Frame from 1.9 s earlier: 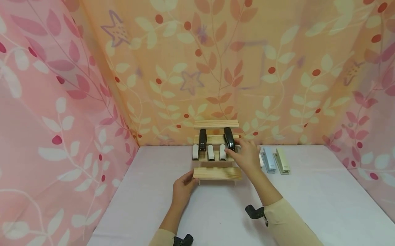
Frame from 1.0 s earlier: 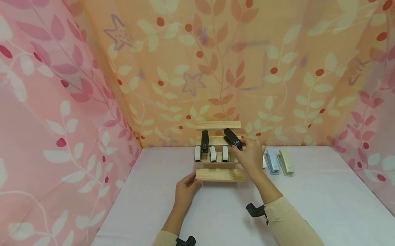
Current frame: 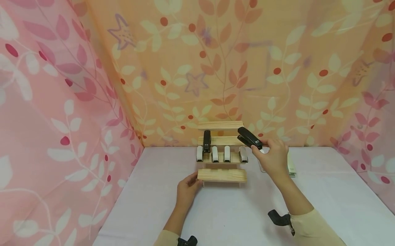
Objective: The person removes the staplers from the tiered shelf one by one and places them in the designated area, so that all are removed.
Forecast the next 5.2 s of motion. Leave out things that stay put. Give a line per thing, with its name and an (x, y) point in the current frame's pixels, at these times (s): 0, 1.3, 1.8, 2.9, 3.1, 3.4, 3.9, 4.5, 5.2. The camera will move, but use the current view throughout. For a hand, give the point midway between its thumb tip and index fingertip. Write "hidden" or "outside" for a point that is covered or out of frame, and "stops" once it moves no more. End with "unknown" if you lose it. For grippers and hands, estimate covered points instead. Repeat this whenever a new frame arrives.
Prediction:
black stapler: (249, 138) (295, 145) (305, 148) (308, 156) (307, 158) (305, 158) (304, 162) (302, 164) (302, 165)
right hand: (256, 144) (304, 152) (313, 155) (315, 161) (313, 162) (312, 163) (308, 169) (308, 175) (307, 176)

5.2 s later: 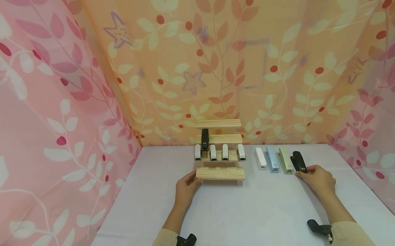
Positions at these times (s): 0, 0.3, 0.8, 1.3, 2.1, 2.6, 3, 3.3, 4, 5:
right hand: (304, 173) (307, 171) (304, 163) (284, 161) (240, 151) (221, 144) (212, 145) (208, 144) (203, 144) (204, 143)

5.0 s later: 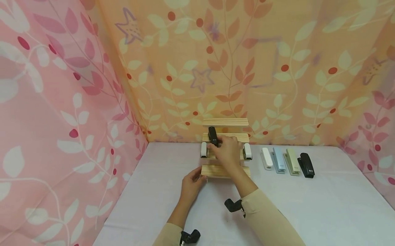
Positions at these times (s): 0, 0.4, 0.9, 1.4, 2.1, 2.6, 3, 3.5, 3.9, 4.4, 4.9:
black stapler: (214, 137) (216, 135) (221, 135) (232, 139) (270, 145) (293, 152) (304, 152) (319, 152) (327, 155) (329, 159) (326, 161)
right hand: (211, 141) (217, 138) (224, 138) (238, 144) (279, 153) (304, 160) (315, 160) (329, 160) (338, 162) (340, 165) (335, 165)

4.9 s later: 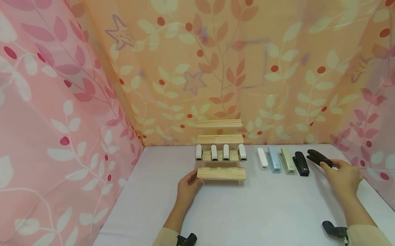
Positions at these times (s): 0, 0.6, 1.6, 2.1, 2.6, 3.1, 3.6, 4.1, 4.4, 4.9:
black stapler: (319, 159) (317, 161) (315, 165) stops
right hand: (328, 163) (325, 165) (323, 176) (323, 177) (325, 174) (327, 168) (309, 161) (284, 157) (272, 155) (254, 155)

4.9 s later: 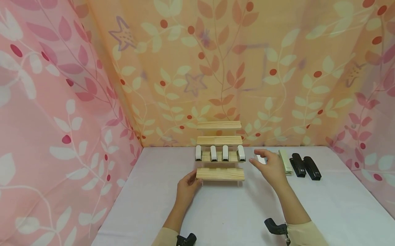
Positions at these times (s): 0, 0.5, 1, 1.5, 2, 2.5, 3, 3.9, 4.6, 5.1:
small white stapler: (241, 153) (241, 153) (241, 153) (241, 153) (245, 153) (257, 157) (266, 166) (267, 173) stops
right hand: (253, 156) (244, 157) (240, 158) (240, 158) (244, 159) (258, 163) (267, 172) (267, 179) stops

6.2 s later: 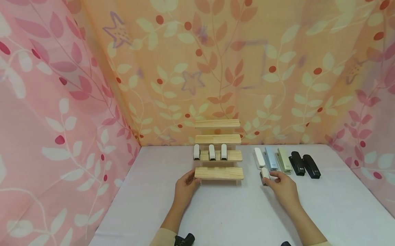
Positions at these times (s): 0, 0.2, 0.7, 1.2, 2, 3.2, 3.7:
right hand: (267, 177) (263, 174) (248, 166) (233, 161) (223, 157) stops

